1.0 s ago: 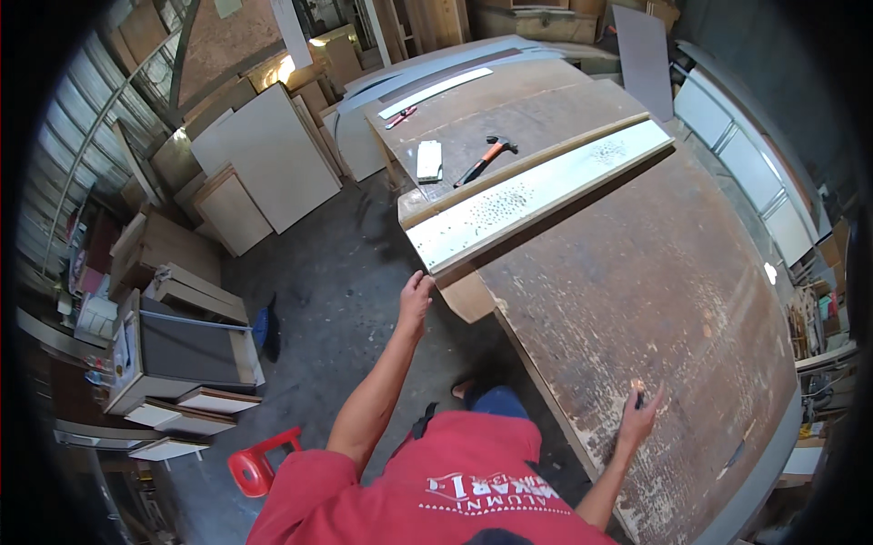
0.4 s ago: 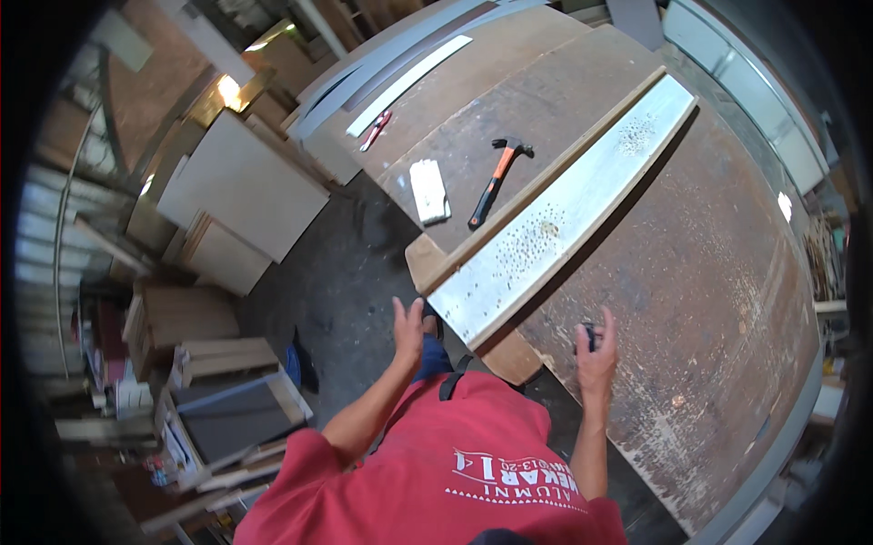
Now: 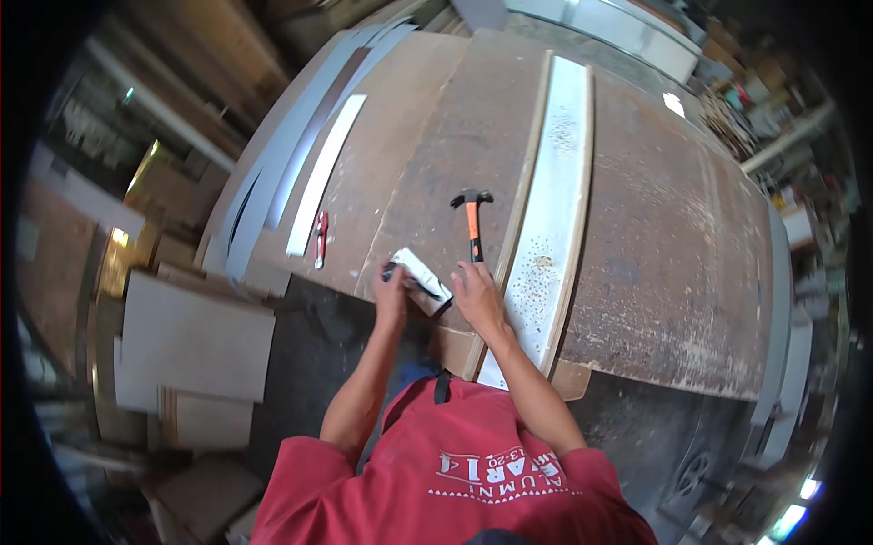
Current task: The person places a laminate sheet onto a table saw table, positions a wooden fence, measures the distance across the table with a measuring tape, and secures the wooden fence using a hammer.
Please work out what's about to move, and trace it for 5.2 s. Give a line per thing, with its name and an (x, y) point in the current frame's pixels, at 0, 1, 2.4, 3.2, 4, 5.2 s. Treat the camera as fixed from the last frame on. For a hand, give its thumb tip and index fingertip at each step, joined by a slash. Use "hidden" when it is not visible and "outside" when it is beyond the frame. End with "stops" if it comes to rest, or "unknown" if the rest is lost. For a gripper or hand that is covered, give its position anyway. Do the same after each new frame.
claw hammer with orange and black handle: (473, 226) (585, 335) (568, 111) (572, 117) (536, 338) (525, 391)
black tape measure: (390, 271) (351, 238) stops
white rectangular block: (421, 281) (408, 263) stops
left hand: (404, 267)/(399, 258) (412, 244)/(400, 218) (554, 215)/(555, 197) (557, 216)/(557, 197) (538, 242)/(551, 222) (540, 239)/(554, 220)
right hand: (458, 278)/(462, 267) (570, 364)/(573, 366) (575, 126)/(577, 131) (578, 127)/(580, 139) (519, 361)/(520, 369) (513, 386)/(515, 392)

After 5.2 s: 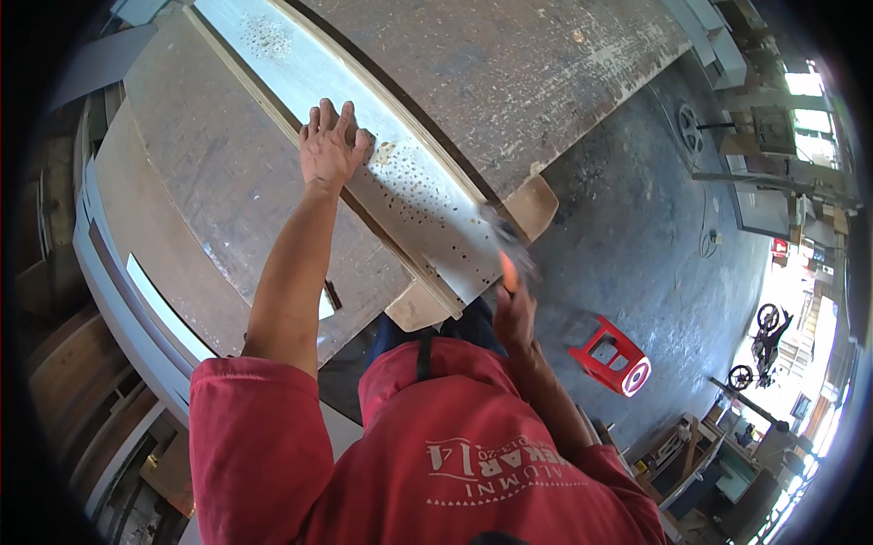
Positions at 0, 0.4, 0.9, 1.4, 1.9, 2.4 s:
claw hammer with orange and black handle: (510, 270) (482, 241) (318, 260) (319, 249) stops
left hand: (358, 133)/(348, 103) (357, 135)/(347, 106) (345, 130)/(339, 101) (324, 118)/(314, 112) (404, 130)/(361, 132) (460, 260)/(456, 258)
right hand: (496, 277)/(504, 275) (492, 277)/(501, 275) (376, 287)/(366, 268) (585, 287)/(587, 280) (566, 314)/(563, 313) (626, 191)/(622, 185)

